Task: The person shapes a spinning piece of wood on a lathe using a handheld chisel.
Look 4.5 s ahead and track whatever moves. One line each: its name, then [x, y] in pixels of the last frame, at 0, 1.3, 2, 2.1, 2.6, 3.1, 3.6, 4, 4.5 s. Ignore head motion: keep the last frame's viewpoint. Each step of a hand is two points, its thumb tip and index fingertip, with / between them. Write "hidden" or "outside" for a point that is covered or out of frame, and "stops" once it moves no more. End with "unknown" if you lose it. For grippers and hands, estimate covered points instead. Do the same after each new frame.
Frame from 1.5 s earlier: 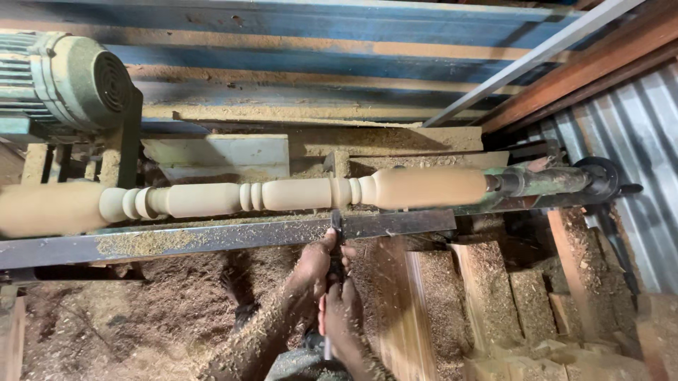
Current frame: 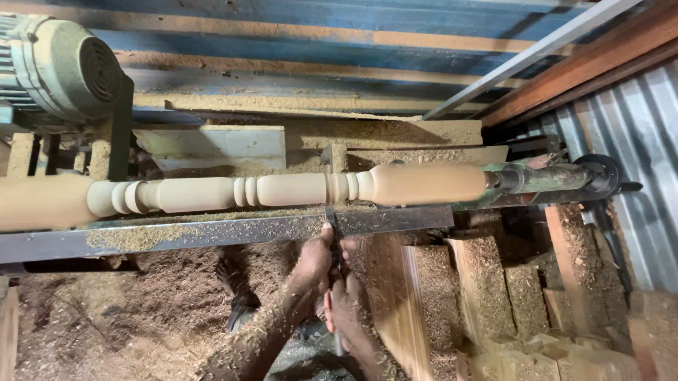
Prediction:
metal woodturning chisel: [335, 273] [355, 273] [359, 264] [358, 265] [342, 271] stops
left hand: [323, 230]/[343, 240] [336, 227]/[354, 236] [332, 224]/[353, 235] [332, 223]/[357, 236] [328, 224]/[347, 233] [337, 225]/[351, 247] [340, 224]/[354, 250] [340, 223]/[355, 249] [339, 223]/[352, 244]
right hand: [334, 283]/[329, 285] [357, 279]/[349, 305] [358, 265]/[357, 278] [357, 265]/[356, 280] [345, 276]/[336, 277] [334, 281]/[328, 286] [338, 273]/[327, 285] stops

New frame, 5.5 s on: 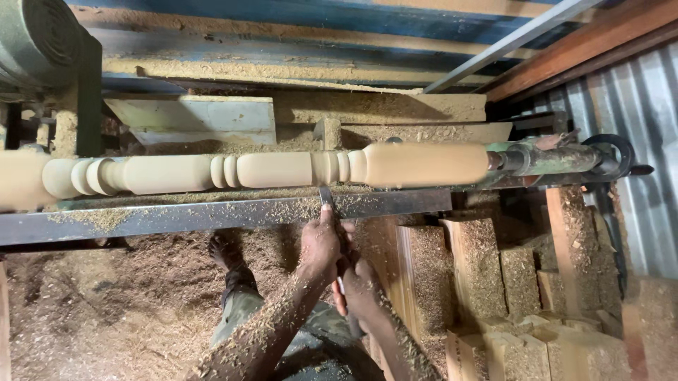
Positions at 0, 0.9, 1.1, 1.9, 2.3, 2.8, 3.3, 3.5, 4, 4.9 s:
metal woodturning chisel: [340, 260] [330, 261] [338, 261] [340, 259] [324, 263] [332, 262] [325, 263] [322, 264] [322, 261] [335, 255]
right hand: [341, 262]/[335, 278] [326, 266]/[320, 265] [339, 264]/[330, 267] [337, 257]/[330, 273] [321, 261]/[313, 267] [334, 260]/[325, 263] [324, 263]/[314, 269] [322, 261]/[311, 271] [323, 257]/[309, 267] [335, 254]/[325, 262]

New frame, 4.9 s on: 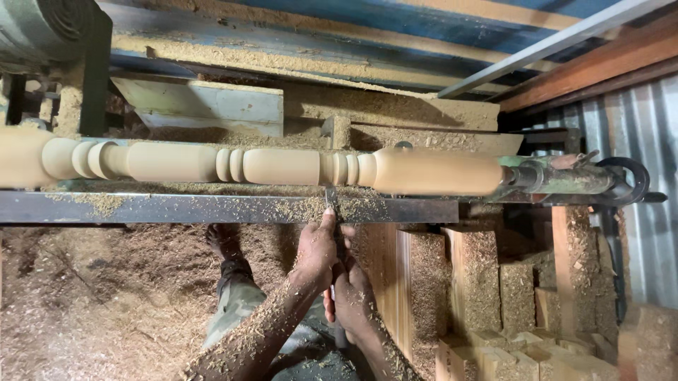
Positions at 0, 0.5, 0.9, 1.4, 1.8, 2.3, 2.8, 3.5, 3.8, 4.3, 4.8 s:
metal woodturning chisel: [337, 265] [349, 260] [343, 260] [342, 259] [337, 255] [330, 260] [334, 256] [324, 265] [324, 268] [347, 266] [318, 269]
left hand: [327, 210]/[346, 233] [327, 209]/[345, 226] [320, 213]/[342, 229] [317, 212]/[340, 228] [318, 213]/[341, 227] [315, 211]/[335, 229] [313, 208]/[337, 227] [317, 214]/[337, 227] [324, 216]/[345, 235] stops
right hand: [337, 263]/[326, 270] [354, 261]/[345, 277] [346, 265]/[337, 278] [343, 258]/[337, 269] [337, 260]/[333, 278] [330, 258]/[319, 272] [334, 265]/[326, 275] [325, 263]/[312, 272] [323, 273]/[318, 273] [349, 264]/[340, 276] [316, 268]/[306, 271]

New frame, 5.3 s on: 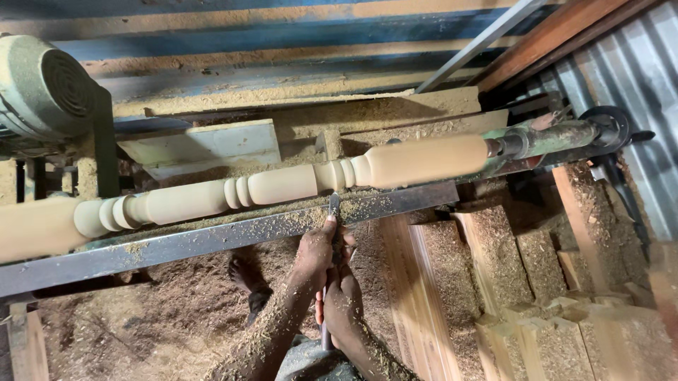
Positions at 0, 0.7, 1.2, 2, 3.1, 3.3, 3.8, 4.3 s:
metal woodturning chisel: [332, 269] [336, 268] [340, 268] [358, 261] [334, 270] [337, 269] [335, 273] [324, 276]
left hand: [330, 219]/[347, 239] [330, 216]/[348, 236] [327, 216]/[346, 233] [328, 215]/[348, 229] [320, 220]/[342, 236] [318, 221]/[341, 236] [308, 231]/[329, 235] [305, 229]/[326, 237]
right hand: [330, 272]/[321, 274] [333, 279]/[321, 284] [343, 273]/[330, 281] [360, 257]/[356, 275] [338, 273]/[331, 281] [338, 267]/[332, 281] [338, 274]/[333, 282] [323, 277]/[317, 286]

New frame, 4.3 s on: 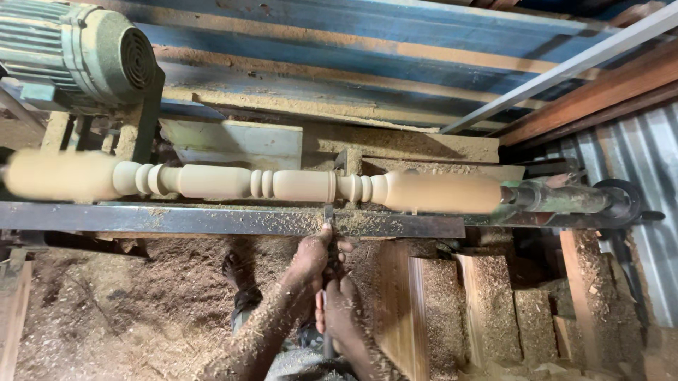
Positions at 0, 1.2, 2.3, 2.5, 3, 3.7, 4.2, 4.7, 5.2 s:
metal woodturning chisel: [331, 278] [332, 276] [352, 269] [349, 269] [325, 275] [345, 272] [352, 273] [333, 273] [342, 273]
right hand: [329, 279]/[321, 286] [336, 280]/[322, 290] [354, 263]/[349, 284] [351, 265]/[341, 286] [323, 274]/[315, 286] [344, 270]/[330, 285] [355, 271]/[346, 291] [334, 273]/[325, 281] [341, 268]/[330, 286]

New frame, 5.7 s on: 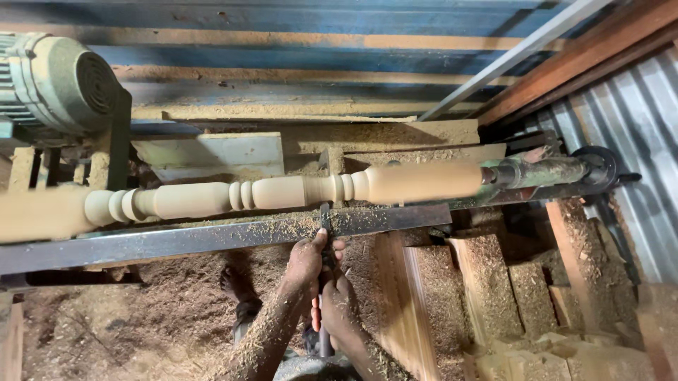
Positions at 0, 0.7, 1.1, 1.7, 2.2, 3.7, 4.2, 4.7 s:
metal woodturning chisel: [325, 276] [344, 272] [320, 277] [335, 279] [316, 281] [327, 273] [290, 280] [325, 270]
left hand: [320, 231]/[337, 246] [323, 228]/[344, 238] [320, 232]/[336, 249] [313, 238]/[337, 243] [298, 240]/[320, 245] [300, 232]/[311, 239] [289, 235]/[307, 243] [301, 229]/[312, 236]
right hand: [325, 273]/[313, 287] [348, 268]/[342, 297] [318, 275]/[308, 283] [340, 273]/[336, 296] [316, 280]/[309, 307] [329, 269]/[323, 290] [291, 280]/[281, 291] [330, 268]/[320, 268]

